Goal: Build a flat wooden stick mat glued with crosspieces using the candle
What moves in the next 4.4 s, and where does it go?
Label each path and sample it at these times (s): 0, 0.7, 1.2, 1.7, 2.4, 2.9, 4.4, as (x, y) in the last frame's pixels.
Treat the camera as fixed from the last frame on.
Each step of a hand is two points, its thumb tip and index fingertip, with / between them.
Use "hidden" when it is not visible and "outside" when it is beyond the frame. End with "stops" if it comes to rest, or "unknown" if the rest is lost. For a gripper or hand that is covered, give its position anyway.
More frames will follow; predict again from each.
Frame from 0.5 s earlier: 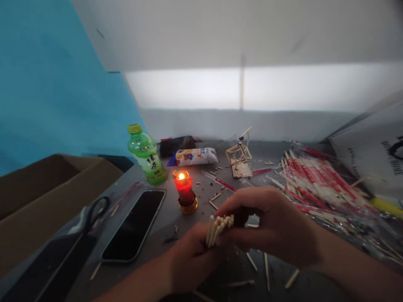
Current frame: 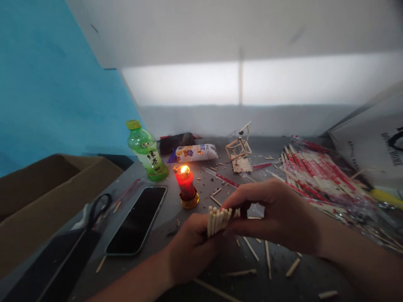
bundle of wooden sticks: (219, 221) (215, 222) (215, 222) (214, 223) (217, 224) (224, 232) (225, 229)
left hand: (234, 234)/(229, 250) (236, 235)/(243, 244) (240, 238)/(239, 250) (237, 236)/(241, 242) (233, 239)/(239, 255) (225, 258)/(243, 268) (231, 255)/(250, 259)
right hand: (226, 234)/(221, 220) (224, 228)/(214, 217) (221, 232)/(217, 225) (217, 234)/(208, 223) (211, 238)/(211, 231) (207, 274)/(178, 255) (212, 255)/(185, 245)

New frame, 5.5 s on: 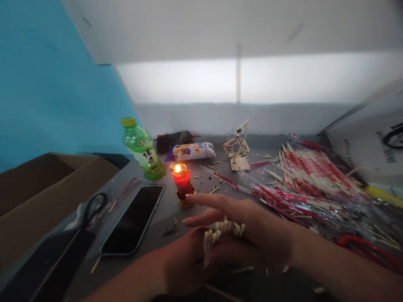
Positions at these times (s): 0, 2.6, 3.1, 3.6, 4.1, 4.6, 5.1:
bundle of wooden sticks: (223, 232) (210, 237) (208, 225) (204, 220) (213, 225) (210, 225) (209, 228)
left hand: (229, 263)/(251, 262) (182, 229)/(208, 301) (237, 237)/(246, 223) (230, 225)/(240, 215) (242, 239)/(250, 246) (231, 234)/(237, 243) (236, 239)/(256, 243)
right hand: (210, 272)/(188, 198) (204, 267)/(194, 257) (210, 251)/(188, 238) (242, 264)/(219, 228) (214, 243)/(200, 228) (214, 239)/(208, 227) (213, 245)/(202, 220)

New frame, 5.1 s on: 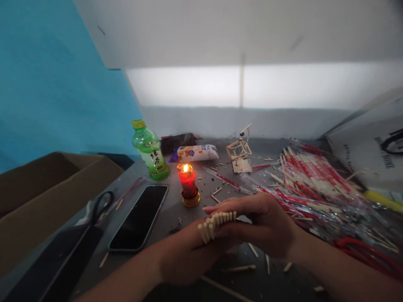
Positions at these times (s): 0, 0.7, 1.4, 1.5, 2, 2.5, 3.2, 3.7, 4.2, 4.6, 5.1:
bundle of wooden sticks: (215, 224) (220, 226) (228, 228) (228, 228) (227, 225) (226, 226) (233, 241) (235, 242) (233, 247) stops
left hand: (240, 236)/(259, 240) (238, 250)/(258, 256) (241, 262)/(248, 260) (242, 262)/(256, 267) (239, 252)/(257, 248) (249, 251)/(262, 248) (249, 256)/(268, 244) (243, 253)/(265, 246) (258, 279)/(265, 258) (256, 280)/(266, 262) (254, 267)/(266, 262)
right hand: (219, 239)/(210, 216) (215, 249)/(202, 223) (211, 262)/(199, 249) (211, 260)/(199, 250) (212, 252)/(201, 245) (213, 246)/(202, 237) (214, 224)/(209, 215) (216, 213)/(216, 211) (214, 215)/(216, 212) (214, 214)/(214, 212) (214, 215)/(214, 214)

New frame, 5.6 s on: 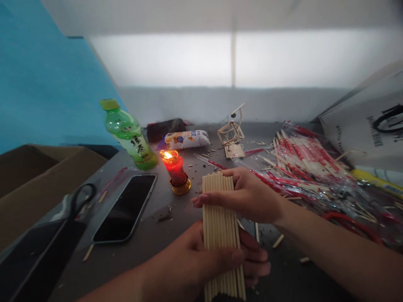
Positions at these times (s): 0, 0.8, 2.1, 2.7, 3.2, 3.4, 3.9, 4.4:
bundle of wooden sticks: (222, 235) (223, 236) (219, 235) (213, 232) (195, 225) (197, 220) (200, 220) (200, 213)
left hand: (248, 254)/(257, 248) (239, 249)/(260, 242) (241, 245)/(249, 244) (239, 249)/(247, 248) (197, 226)/(197, 214) (191, 225)/(196, 202) (188, 234)/(199, 214) (199, 256)/(210, 221)
right hand: (198, 203)/(200, 203) (199, 202)/(201, 205) (196, 206)/(203, 204) (198, 192)/(200, 193) (187, 192)/(191, 193) (189, 191)/(194, 193) (199, 201)/(194, 177) (214, 235)/(201, 209)

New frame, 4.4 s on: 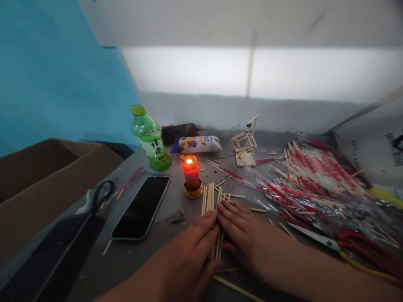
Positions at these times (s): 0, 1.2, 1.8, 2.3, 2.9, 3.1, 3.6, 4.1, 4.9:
bundle of wooden sticks: (212, 218) (216, 209) (214, 225) (214, 227) (215, 228) (214, 228) (216, 227) stops
left hand: (212, 262)/(222, 227) (229, 260)/(236, 219) (204, 273)/(226, 221) (208, 263)/(227, 228) (201, 268)/(216, 227) (208, 267)/(221, 231) (216, 259)/(221, 232) (206, 258)/(221, 231) (210, 260)/(221, 228)
right hand: (226, 242)/(214, 215) (246, 208)/(241, 211) (236, 226)/(223, 218) (225, 271)/(214, 225) (224, 276)/(216, 225) (220, 283)/(218, 224) (222, 263)/(217, 226) (224, 271)/(217, 225) (225, 269)/(220, 224)

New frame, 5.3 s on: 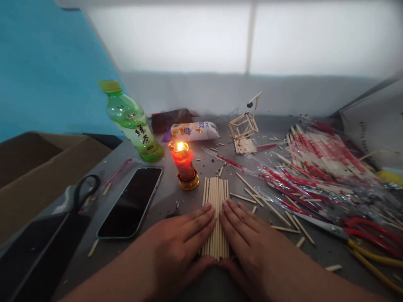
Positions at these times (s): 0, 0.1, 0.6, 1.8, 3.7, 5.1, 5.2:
short wooden stick with dark marks: (238, 265) (238, 265) (238, 265) (238, 265) hidden (206, 288) (206, 286)
left hand: (209, 256)/(219, 224) (205, 258)/(220, 224) (200, 255)/(220, 230) (192, 233)/(217, 218) (249, 234)/(257, 230) (231, 219)/(248, 205) (231, 220)/(248, 205)
right hand: (223, 254)/(218, 218) (222, 256)/(217, 218) (224, 258)/(217, 216) (258, 253)/(250, 261) unknown

